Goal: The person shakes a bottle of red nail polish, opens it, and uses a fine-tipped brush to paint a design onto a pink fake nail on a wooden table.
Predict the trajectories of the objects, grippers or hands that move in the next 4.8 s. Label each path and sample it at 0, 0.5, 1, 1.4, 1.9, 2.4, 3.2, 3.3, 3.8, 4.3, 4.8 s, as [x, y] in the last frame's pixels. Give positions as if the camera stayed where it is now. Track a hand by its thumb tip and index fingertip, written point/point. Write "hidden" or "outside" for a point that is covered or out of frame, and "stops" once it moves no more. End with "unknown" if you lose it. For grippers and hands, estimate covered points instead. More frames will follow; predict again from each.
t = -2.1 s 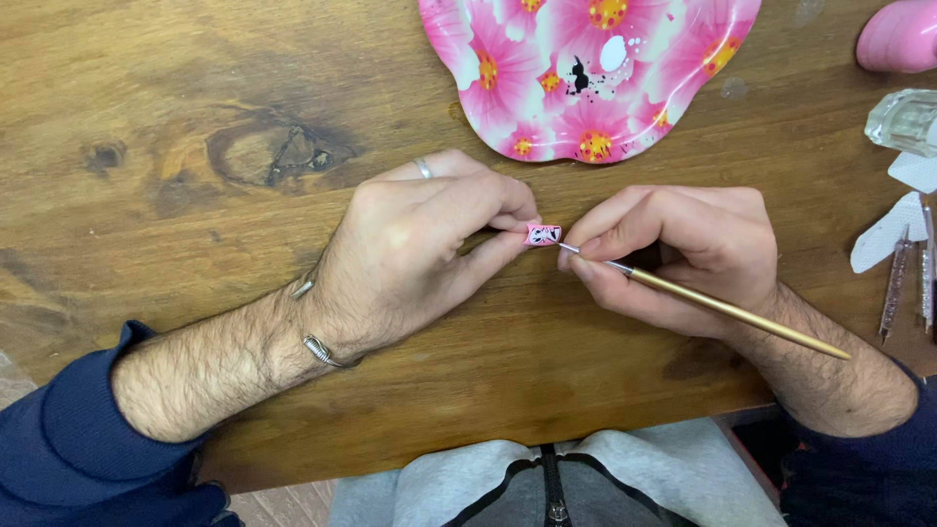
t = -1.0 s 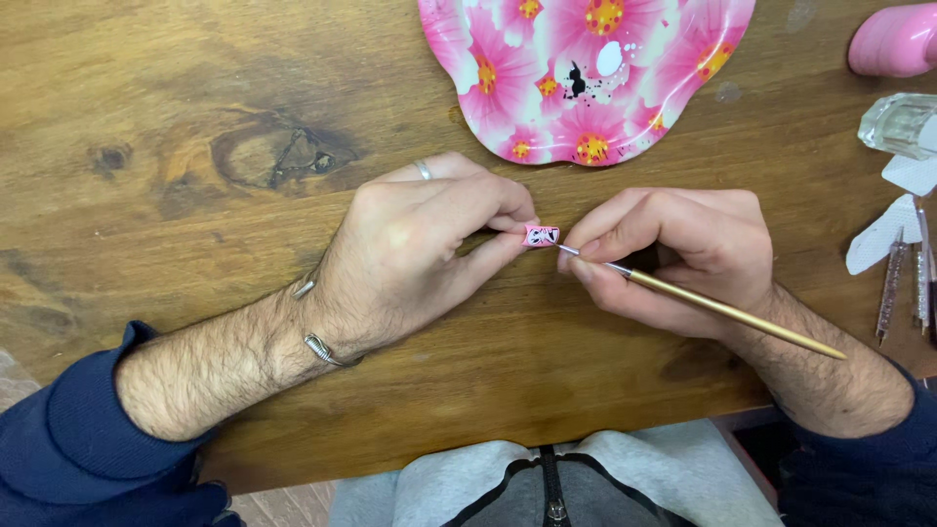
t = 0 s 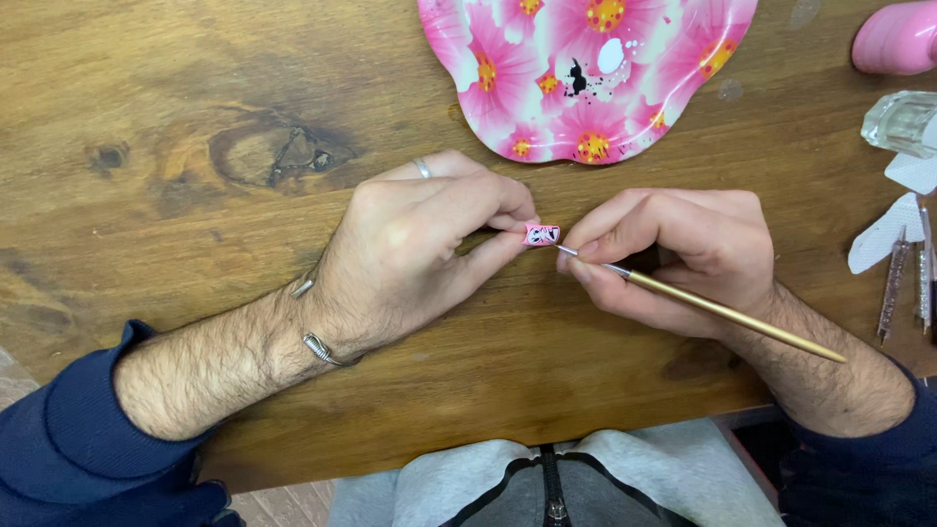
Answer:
left hand: [529, 225]/[525, 225] [524, 224]/[521, 225] [526, 225]/[523, 225] [526, 224]/[522, 226] [528, 236]/[542, 241] stops

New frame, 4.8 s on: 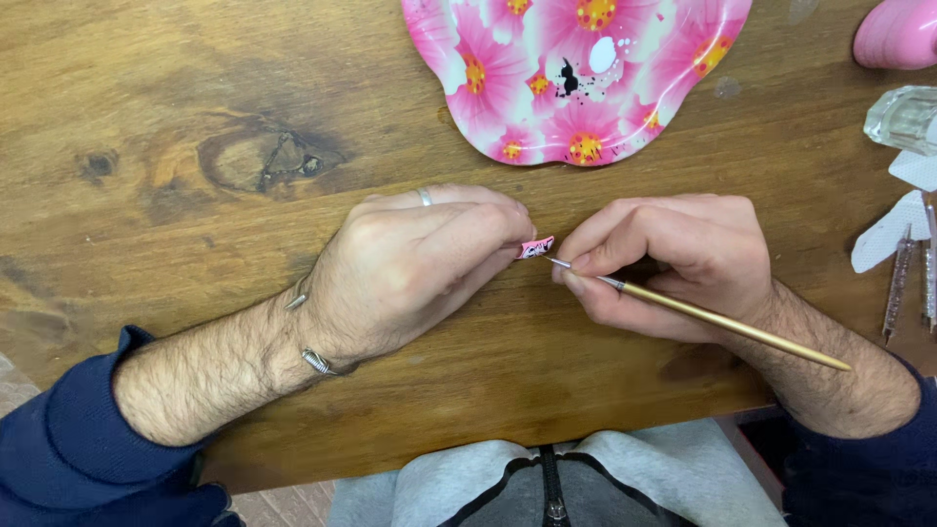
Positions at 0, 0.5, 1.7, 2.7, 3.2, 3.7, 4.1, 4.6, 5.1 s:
pink patterned fake nail: [536, 247] [538, 248] [423, 143] [419, 129] [412, 129] [412, 119] [412, 115] [414, 128] [420, 128]
gold fine-tipped nail brush: [698, 312] [709, 315] [713, 329] [700, 328] [707, 334] stops
left hand: [517, 236]/[528, 244] [520, 239]/[526, 243] [412, 131]/[429, 90] [404, 115]/[418, 72] [402, 110]/[408, 54] [403, 104]/[405, 44] [404, 99]/[400, 34] [399, 109]/[405, 52] [403, 118]/[408, 61]
right hand: [548, 257]/[566, 273] [555, 259]/[573, 273] [569, 258]/[594, 270] [589, 268]/[605, 254] [596, 270]/[625, 268] stops

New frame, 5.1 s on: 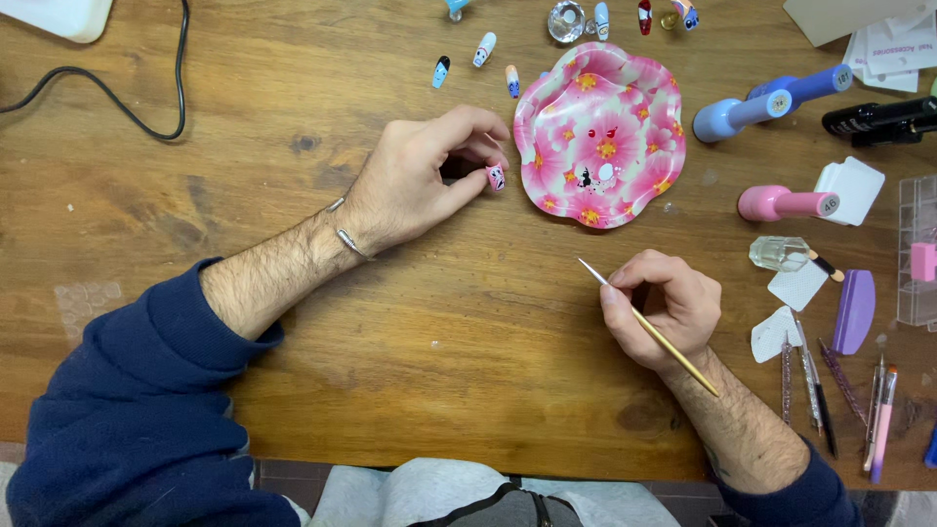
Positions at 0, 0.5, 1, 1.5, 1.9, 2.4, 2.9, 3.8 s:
pink patterned fake nail: [496, 177] [528, 254] [530, 273] [532, 271] [531, 271] [531, 271] [530, 269] [523, 268]
gold fine-tipped nail brush: [649, 326] [645, 322] [640, 319] [634, 314] [633, 314] [632, 313] [648, 318] [648, 324]
left hand: [485, 172]/[506, 138] [521, 247]/[535, 212] [524, 271]/[537, 247] [525, 265]/[538, 246] [523, 264]/[539, 245] [523, 264]/[539, 245] [523, 261]/[545, 237] [518, 259]/[542, 233]
right hand: [589, 277]/[605, 281] [581, 284]/[582, 280] [563, 283]/[563, 289] [556, 282]/[559, 286] [556, 281]/[559, 286] [555, 281]/[559, 286] [559, 284]/[568, 297] [562, 285]/[570, 303]

